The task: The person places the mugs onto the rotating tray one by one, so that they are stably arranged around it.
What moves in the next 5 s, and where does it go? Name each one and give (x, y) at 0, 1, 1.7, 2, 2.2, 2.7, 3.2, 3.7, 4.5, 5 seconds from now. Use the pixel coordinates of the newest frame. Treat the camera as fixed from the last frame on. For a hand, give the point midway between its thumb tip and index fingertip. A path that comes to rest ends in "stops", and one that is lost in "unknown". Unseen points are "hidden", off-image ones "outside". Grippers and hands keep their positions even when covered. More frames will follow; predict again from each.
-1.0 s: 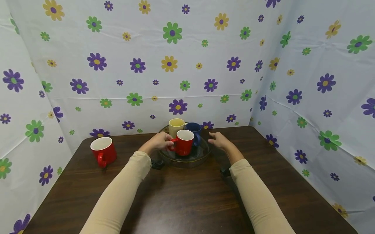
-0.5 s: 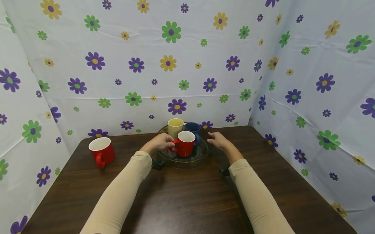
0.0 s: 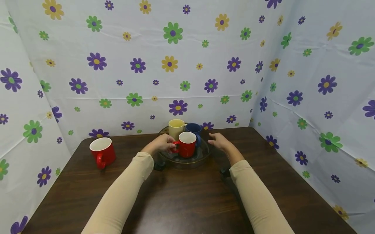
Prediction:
large red mug with white inside: (103, 151) (103, 151) (103, 151) (104, 151) (104, 152) (103, 150) (105, 149) (109, 145) (114, 141) (118, 140)
left hand: (175, 148) (131, 139) (92, 158) (98, 161) (99, 161) (97, 161) (97, 160) (99, 158) (102, 152) (106, 151)

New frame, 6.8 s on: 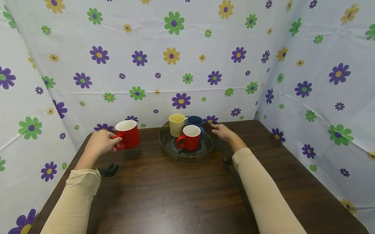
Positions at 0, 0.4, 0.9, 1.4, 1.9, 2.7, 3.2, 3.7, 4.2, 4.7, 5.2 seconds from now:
large red mug with white inside: (128, 134) (128, 135) (127, 135) (128, 134) (129, 135) (129, 135) (130, 133) (133, 133) (135, 134) (137, 133) (141, 133)
left hand: (118, 144) (118, 145) (117, 144) (117, 143) (118, 145) (119, 143) (119, 141) (122, 141) (123, 142) (125, 141) (129, 141)
right hand: (212, 128) (212, 127) (213, 133) (213, 133) (213, 132) (212, 130) (211, 128) (215, 128) (214, 136) stops

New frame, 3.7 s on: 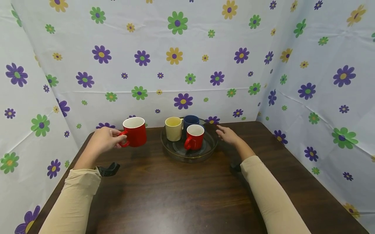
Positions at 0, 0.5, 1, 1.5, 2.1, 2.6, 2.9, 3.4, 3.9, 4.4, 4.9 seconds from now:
large red mug with white inside: (135, 132) (137, 133) (139, 132) (143, 133) (149, 132) (154, 132) (156, 132) (162, 131) (169, 132) (178, 135) (184, 137)
left hand: (124, 140) (126, 141) (127, 140) (131, 140) (137, 138) (141, 138) (143, 139) (148, 137) (156, 137) (166, 140) (172, 142)
right hand: (217, 128) (216, 136) (215, 137) (215, 135) (215, 132) (214, 130) stops

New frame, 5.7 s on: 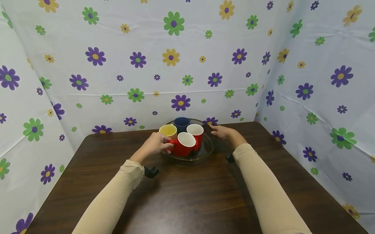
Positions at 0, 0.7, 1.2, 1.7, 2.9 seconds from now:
left hand: (172, 147) (171, 150) (165, 138) stops
right hand: (210, 130) (210, 129) (203, 133) (200, 133) (193, 122)

